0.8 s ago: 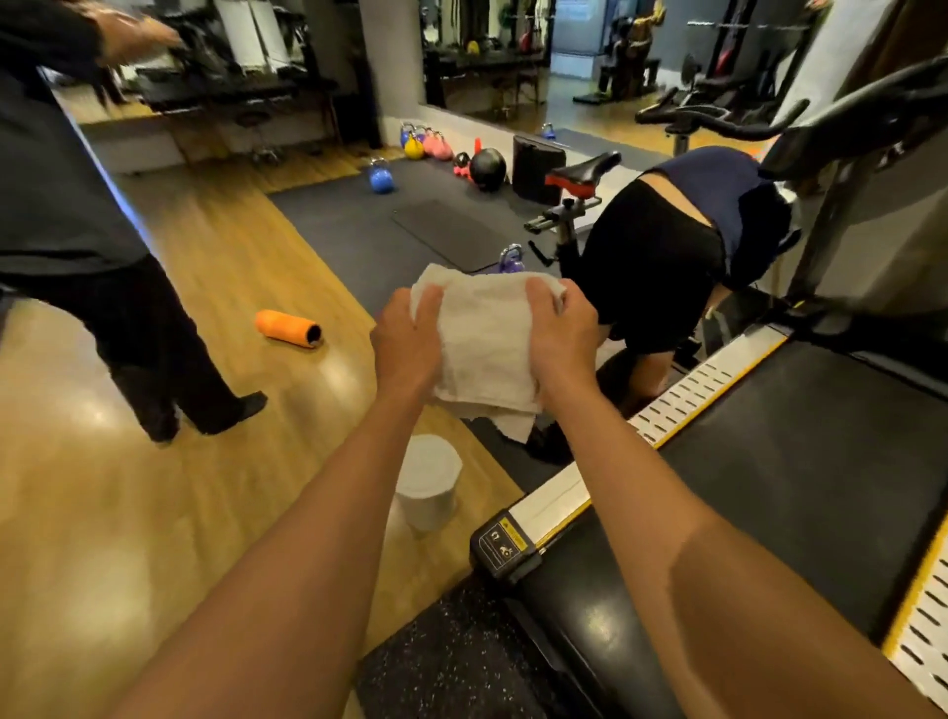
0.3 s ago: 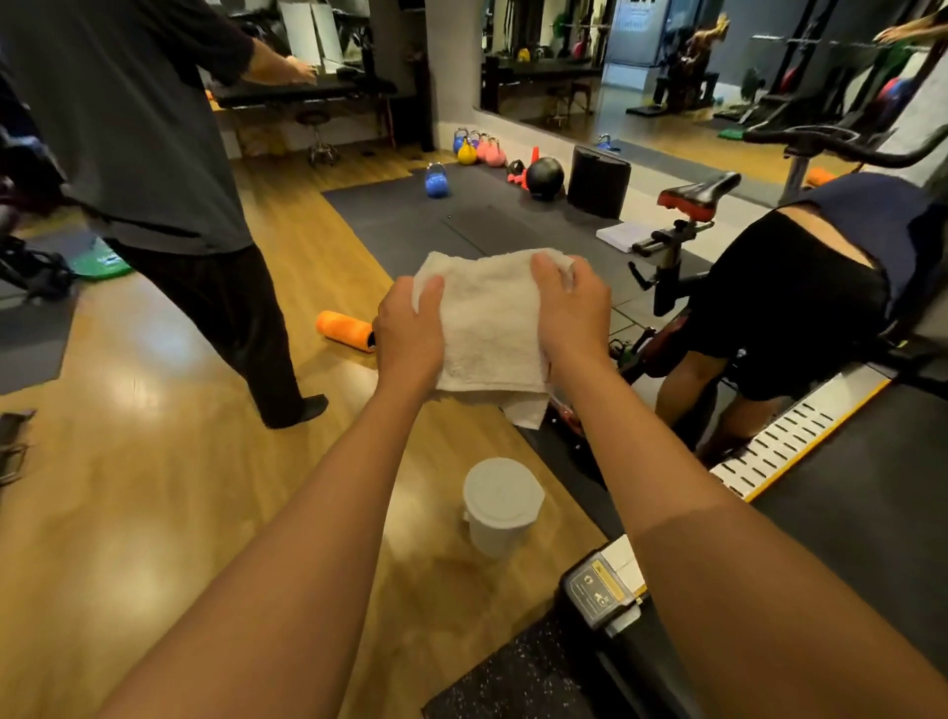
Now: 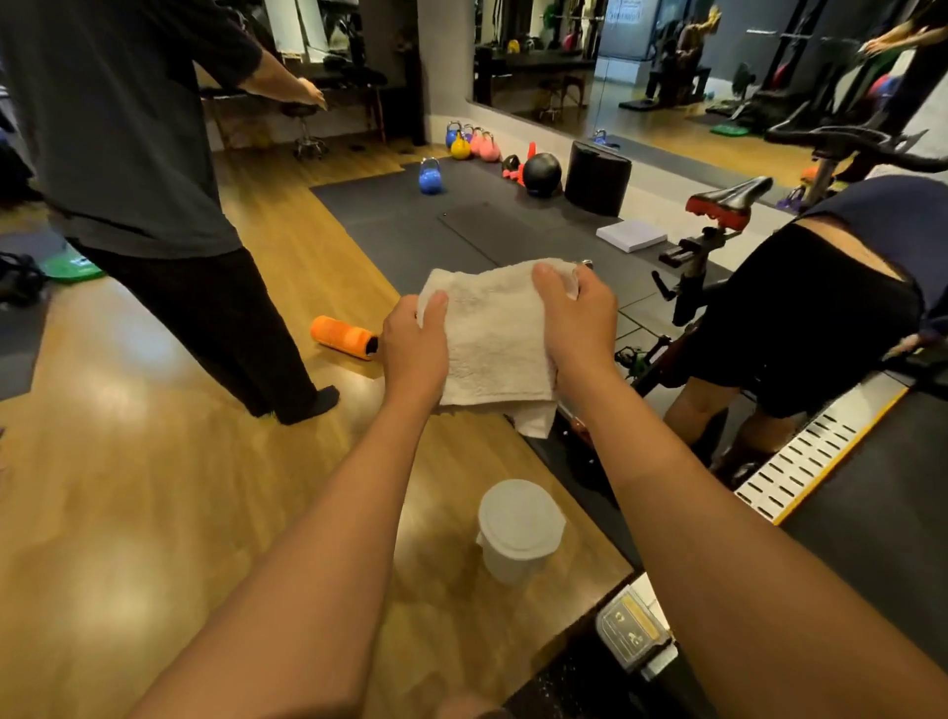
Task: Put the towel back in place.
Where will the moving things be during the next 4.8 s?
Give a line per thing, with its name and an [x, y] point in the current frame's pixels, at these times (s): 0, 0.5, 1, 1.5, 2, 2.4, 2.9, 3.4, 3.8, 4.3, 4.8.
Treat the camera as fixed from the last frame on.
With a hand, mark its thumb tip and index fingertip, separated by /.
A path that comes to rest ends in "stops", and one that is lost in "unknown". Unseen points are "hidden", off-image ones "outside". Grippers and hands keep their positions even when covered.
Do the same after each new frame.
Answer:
folded white towel: [496, 338] [446, 243] [439, 170] [470, 129] [491, 104] [515, 90] [532, 77] [542, 67] [556, 63] [566, 69] [585, 83]
left hand: [437, 291]/[442, 320] [411, 206]/[414, 226] [416, 141]/[418, 158] [454, 102]/[454, 118] [480, 83]/[479, 95] [506, 73]/[504, 82] [522, 62]/[521, 68] [533, 55]/[534, 63] [549, 52]/[548, 57] [562, 57]/[561, 62] [582, 77]/[583, 80]
right hand: [541, 267]/[542, 296] [476, 200]/[472, 208] [464, 136]/[462, 148] [493, 96]/[492, 104] [510, 79]/[510, 90] [532, 70]/[531, 79] [545, 60]/[545, 64] [553, 55]/[550, 58] [567, 53]/[566, 60] [574, 61]/[575, 64] [591, 79]/[594, 78]

